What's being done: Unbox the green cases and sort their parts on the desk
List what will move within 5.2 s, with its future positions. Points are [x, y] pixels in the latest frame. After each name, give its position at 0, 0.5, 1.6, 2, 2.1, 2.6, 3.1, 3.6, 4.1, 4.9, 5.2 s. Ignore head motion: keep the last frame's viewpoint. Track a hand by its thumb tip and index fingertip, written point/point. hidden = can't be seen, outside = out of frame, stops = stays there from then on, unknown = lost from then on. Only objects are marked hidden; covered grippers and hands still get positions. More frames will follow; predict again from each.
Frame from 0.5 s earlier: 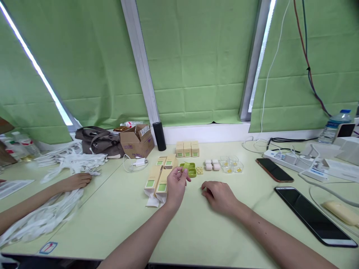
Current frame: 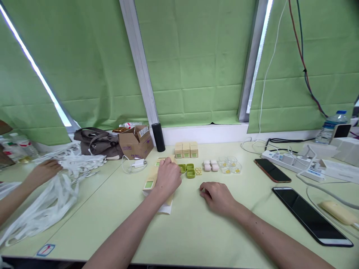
cream carton with green label: [194, 150] [194, 150] [194, 150] [194, 150] [194, 150] [194, 150] [194, 150] [193, 150] [196, 149] [203, 180] [204, 181]
left hand: [179, 173]/[181, 180] [190, 174]/[185, 177] [185, 182]/[188, 189] [189, 182]/[191, 188] [188, 183]/[191, 189] [194, 189]/[196, 193] [198, 192]/[198, 196] [197, 193]/[198, 195] [195, 185]/[197, 188] [200, 177]/[196, 170] [203, 184]/[198, 170]
right hand: [205, 193]/[201, 193] [205, 193]/[201, 193] [205, 193]/[201, 193] [205, 193]/[200, 193] [205, 193]/[200, 193] [206, 187]/[201, 187] [201, 156]/[198, 149] [198, 154]/[196, 148] [200, 149]/[201, 144] [208, 178]/[210, 170] [208, 183]/[208, 170]

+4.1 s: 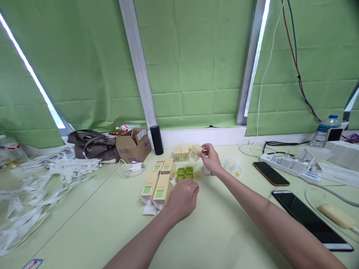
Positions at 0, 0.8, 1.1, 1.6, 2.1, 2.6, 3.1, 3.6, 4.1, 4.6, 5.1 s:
cream carton with green label: [196, 152] [204, 185] [204, 186] [205, 187] [203, 187] [205, 182] [203, 182] [203, 184] [201, 184] [204, 185] [205, 187]
left hand: [196, 190]/[198, 193] [201, 182]/[196, 174] [203, 190]/[198, 174] [190, 192]/[195, 184] [191, 194]/[196, 184] [188, 189]/[192, 175] [206, 191]/[199, 174] [208, 194]/[197, 173] [207, 193]/[196, 173] [200, 195]/[206, 175] [199, 197]/[206, 180]
right hand: [199, 153]/[201, 148] [209, 183]/[211, 175] [209, 188]/[209, 175] [218, 187]/[210, 175] [209, 198]/[205, 176] [209, 191]/[209, 175] [205, 187]/[209, 176] [206, 188]/[209, 173] [204, 189]/[207, 175] [209, 189]/[206, 174] [210, 193]/[205, 173]

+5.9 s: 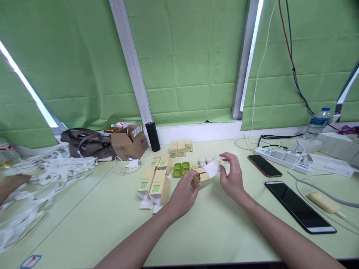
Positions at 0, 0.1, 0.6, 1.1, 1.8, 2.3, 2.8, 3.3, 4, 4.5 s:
cream carton with green label: [201, 176] [201, 176] [200, 174] [197, 172] [198, 176] [195, 172] [185, 163] [186, 163] [197, 172] [200, 168]
green case shell with white insert: hidden [198, 178] [198, 175] [195, 173] [203, 176] [207, 171] [209, 174] [204, 183] [205, 186] [205, 186]
clear case cover with yellow spot: hidden hidden hidden hidden hidden [201, 173] [207, 180] [204, 189] stops
left hand: [197, 186]/[200, 175] [197, 187]/[200, 172] [196, 185]/[195, 164] [193, 182]/[191, 163] [194, 183]/[201, 168] [190, 181]/[196, 164] [189, 172]/[178, 155] [180, 167]/[187, 163] [190, 171]/[195, 166] [196, 180]/[194, 165]
right hand: [222, 165]/[219, 157] [221, 168]/[215, 160] [214, 175]/[204, 169] [208, 177]/[202, 168] [204, 174]/[206, 178] [211, 166]/[213, 170] [209, 167]/[213, 171] [204, 179]/[204, 180] [202, 174]/[199, 175] [205, 170]/[202, 170]

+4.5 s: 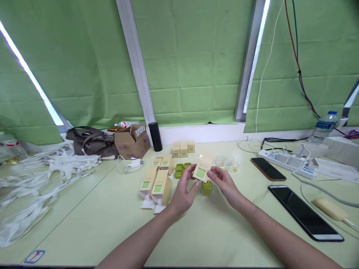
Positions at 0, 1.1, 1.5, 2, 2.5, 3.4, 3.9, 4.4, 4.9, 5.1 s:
cream carton with green label: [203, 169] [200, 171] [200, 173] [202, 170] [202, 170] [203, 172] [206, 173] [201, 171] [202, 186] [203, 186]
left hand: [199, 181]/[196, 166] [198, 182]/[194, 169] [197, 184]/[195, 170] [198, 192]/[197, 168] [200, 182]/[199, 169] [197, 179]/[197, 169] [198, 177]/[198, 175] [186, 175]/[190, 174] [186, 178]/[192, 181] [187, 178]/[192, 182]
right hand: [208, 171]/[205, 172] [204, 176]/[202, 173] [203, 176]/[202, 172] [209, 171]/[203, 172] [209, 172]/[202, 172] [208, 171]/[203, 169] [210, 170]/[208, 167] [207, 177]/[208, 166] [207, 182]/[207, 168] [207, 181]/[205, 170]

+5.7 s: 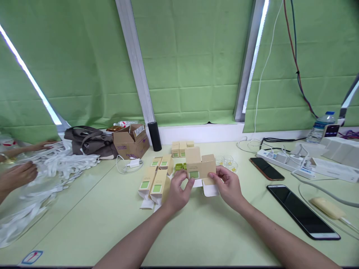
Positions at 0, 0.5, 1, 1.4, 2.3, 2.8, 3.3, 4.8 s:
cream carton with green label: [201, 169] [195, 167] [216, 139] [219, 147] stops
green case shell with white insert: [206, 185] [206, 185] [206, 185] [206, 185] [206, 185] [206, 181] [195, 170] [200, 172]
clear case cover with yellow spot: [206, 192] [206, 192] [206, 192] [206, 192] [206, 192] [206, 189] [198, 172] [204, 170]
left hand: [193, 178]/[194, 182] [191, 170]/[191, 180] [193, 173]/[194, 179] [193, 174]/[194, 181] [196, 183]/[196, 174] [203, 192]/[202, 178] [196, 173]/[193, 171] [198, 175]/[196, 173]
right hand: [209, 172]/[211, 178] [205, 175]/[207, 173] [219, 143]/[222, 143] [224, 145]/[226, 145] [225, 152]/[222, 148] [210, 185]/[207, 173] [196, 184]/[200, 169] [207, 172]/[203, 163]

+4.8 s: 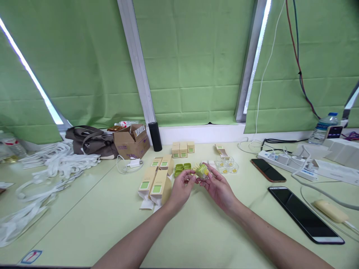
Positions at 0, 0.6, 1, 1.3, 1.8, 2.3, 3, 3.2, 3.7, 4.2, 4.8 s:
green case shell with white insert: [200, 173] [194, 175] [196, 176] [197, 179] [198, 177] [196, 181] [183, 170] [184, 170] [186, 172] stops
clear case cover with yellow spot: [205, 170] [200, 177] [200, 178] [199, 183] [201, 182] [200, 184] [205, 172] [205, 176] [205, 173] [218, 164] [238, 174]
left hand: [198, 175]/[196, 174] [200, 186]/[193, 168] [199, 185]/[196, 170] [195, 188]/[195, 175] [195, 178]/[198, 174] [193, 175]/[194, 177] [179, 163]/[178, 168] [180, 164]/[179, 169] [182, 165]/[181, 170] stops
right hand: [207, 173]/[203, 164] [204, 185]/[207, 166] [200, 186]/[200, 172] [198, 188]/[200, 173] [200, 182]/[203, 169] [197, 188]/[199, 172] [203, 182]/[205, 167] [205, 181]/[208, 166] [207, 178]/[212, 164] [219, 164]/[220, 166] [247, 178]/[241, 178]

